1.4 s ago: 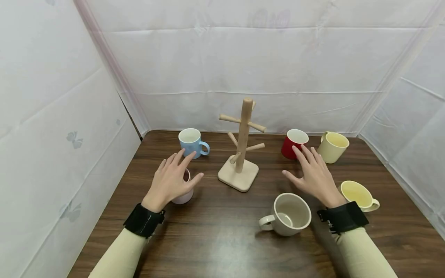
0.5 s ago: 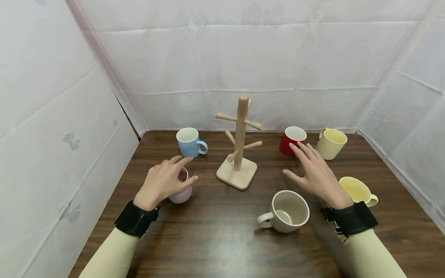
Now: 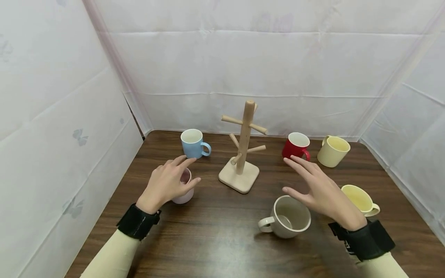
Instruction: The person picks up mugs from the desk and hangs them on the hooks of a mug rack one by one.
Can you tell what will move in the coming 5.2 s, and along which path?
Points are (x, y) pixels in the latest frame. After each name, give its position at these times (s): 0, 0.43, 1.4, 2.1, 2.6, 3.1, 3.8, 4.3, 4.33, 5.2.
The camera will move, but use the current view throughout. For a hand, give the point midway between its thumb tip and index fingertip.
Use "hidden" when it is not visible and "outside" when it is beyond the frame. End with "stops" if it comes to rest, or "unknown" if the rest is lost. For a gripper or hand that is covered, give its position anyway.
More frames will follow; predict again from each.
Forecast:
beige mug: (289, 217) (289, 217) (289, 217) (284, 218) (277, 213) (263, 204) (248, 193) (243, 191) (243, 191) (240, 189)
left hand: (191, 170) (194, 168) (199, 170) (200, 173) (210, 179) (219, 185) (226, 193) stops
right hand: (281, 177) (272, 197) (269, 217) (269, 216) (266, 207) (261, 196) (252, 182) (247, 180) (247, 180) (244, 177)

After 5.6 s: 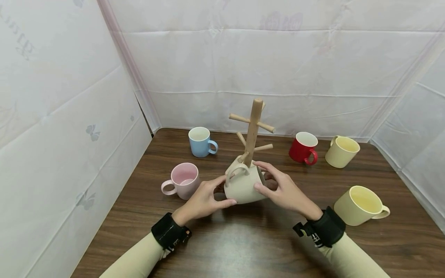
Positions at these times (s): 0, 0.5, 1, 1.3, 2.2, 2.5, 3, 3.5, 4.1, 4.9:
beige mug: (245, 185) (244, 183) (243, 182) (243, 181) (244, 177) (245, 176) (247, 174) stops
left hand: (229, 191) (227, 187) (226, 185) (227, 185) (228, 179) (229, 178) (231, 177) stops
right hand: (249, 176) (251, 178) (249, 176) (250, 174) (251, 171) (251, 170) (252, 168) stops

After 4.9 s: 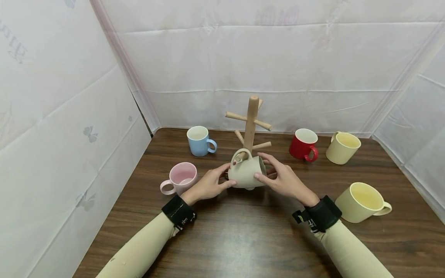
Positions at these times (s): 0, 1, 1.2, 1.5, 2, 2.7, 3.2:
left hand: (230, 173) (226, 171) (226, 170) (226, 170) (226, 168) (229, 154) (242, 132)
right hand: (252, 166) (251, 169) (250, 169) (250, 170) (251, 170) (263, 151) (262, 144)

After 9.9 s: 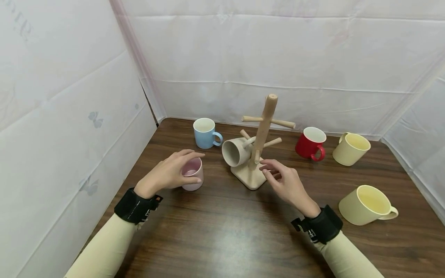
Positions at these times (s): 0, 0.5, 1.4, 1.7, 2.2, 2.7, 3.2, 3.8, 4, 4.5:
pink mug: (192, 175) (192, 175) (192, 175) (192, 175) (192, 174) (193, 174) (199, 172) (215, 180) (219, 181) (231, 183)
left hand: (196, 168) (194, 169) (194, 169) (195, 169) (194, 169) (194, 166) (197, 160) (206, 165) (208, 165) (217, 167)
right hand: (256, 168) (258, 169) (259, 169) (260, 169) (259, 169) (260, 169) (259, 171) (255, 177) (254, 180) (250, 187)

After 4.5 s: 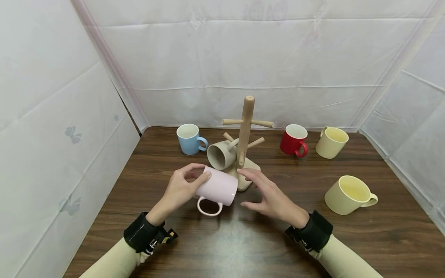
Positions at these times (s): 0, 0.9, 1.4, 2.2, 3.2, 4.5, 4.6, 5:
pink mug: (218, 187) (229, 190) (231, 191) (235, 187) (240, 181) (242, 177) stops
left hand: (202, 171) (214, 175) (216, 175) (215, 174) (218, 178) (223, 180) stops
right hand: (236, 189) (235, 197) (238, 194) (243, 187) (248, 178) (249, 171) stops

